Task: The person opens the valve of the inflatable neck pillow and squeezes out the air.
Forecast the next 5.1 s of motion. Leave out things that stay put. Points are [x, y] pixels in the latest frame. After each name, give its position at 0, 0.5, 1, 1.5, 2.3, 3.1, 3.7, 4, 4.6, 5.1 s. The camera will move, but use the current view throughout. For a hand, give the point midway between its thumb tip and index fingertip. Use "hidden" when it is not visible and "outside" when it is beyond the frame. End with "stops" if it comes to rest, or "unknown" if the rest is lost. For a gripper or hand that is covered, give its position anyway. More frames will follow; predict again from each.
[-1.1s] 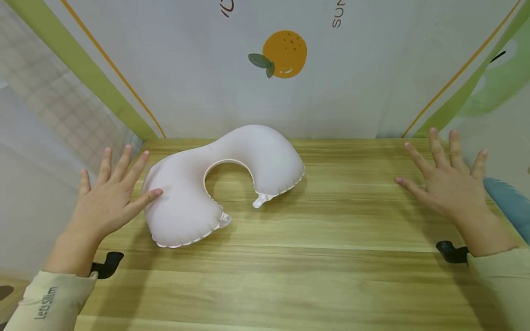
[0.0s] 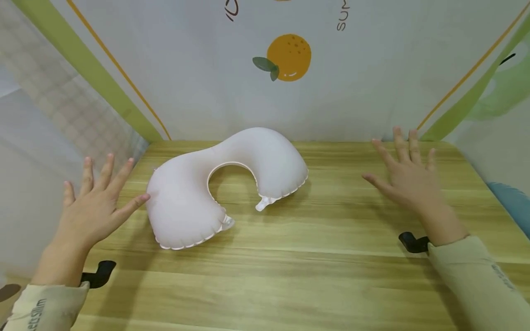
pale pink inflatable neck pillow: [229, 153] [229, 153] [229, 153] [229, 153] [228, 153] [229, 152] [236, 152] [240, 152] [248, 154] [258, 156]
left hand: [134, 178] [130, 178] [135, 181] [142, 183] [151, 183] [154, 183] [163, 184] [168, 183] [177, 183] [188, 184]
right hand: [366, 157] [343, 154] [324, 149] [304, 146] [278, 150] [278, 153] unknown

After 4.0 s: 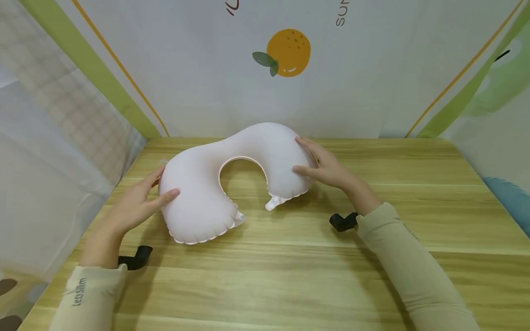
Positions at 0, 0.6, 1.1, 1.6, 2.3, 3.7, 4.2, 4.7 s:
pale pink inflatable neck pillow: [239, 147] [247, 149] [257, 150] [268, 154] [282, 160] [308, 170] stops
left hand: [167, 177] [177, 177] [188, 178] [196, 181] [209, 183] [239, 181] [239, 180] [225, 177]
right hand: [291, 153] [303, 158] [316, 165] [329, 175] [352, 191] [390, 210] [393, 204] [375, 176]

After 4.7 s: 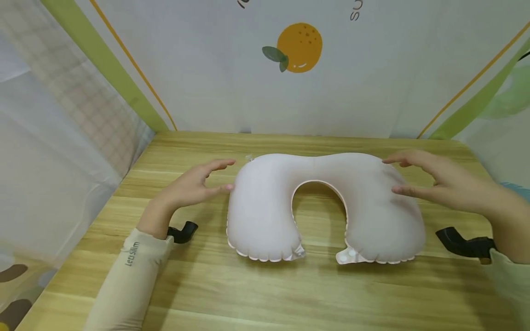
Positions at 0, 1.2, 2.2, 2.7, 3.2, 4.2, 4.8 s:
left hand: [231, 174] [246, 152] [245, 161] [244, 162] [245, 162] [244, 164] [247, 160]
right hand: [385, 178] [285, 145] [261, 167] stops

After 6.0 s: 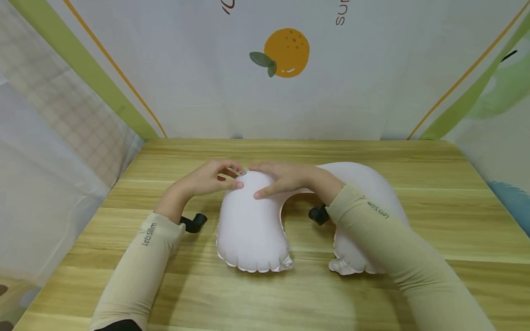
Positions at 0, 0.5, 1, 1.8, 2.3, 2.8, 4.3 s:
left hand: [240, 180] [239, 179] [236, 186] [245, 190] stops

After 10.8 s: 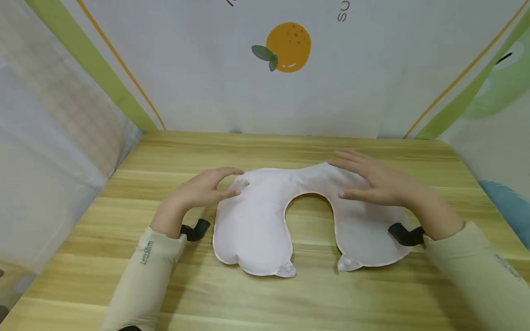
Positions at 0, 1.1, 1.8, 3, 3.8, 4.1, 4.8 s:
left hand: [237, 183] [250, 188] [250, 190] [252, 191] stops
right hand: [329, 180] [343, 216] [340, 218] unknown

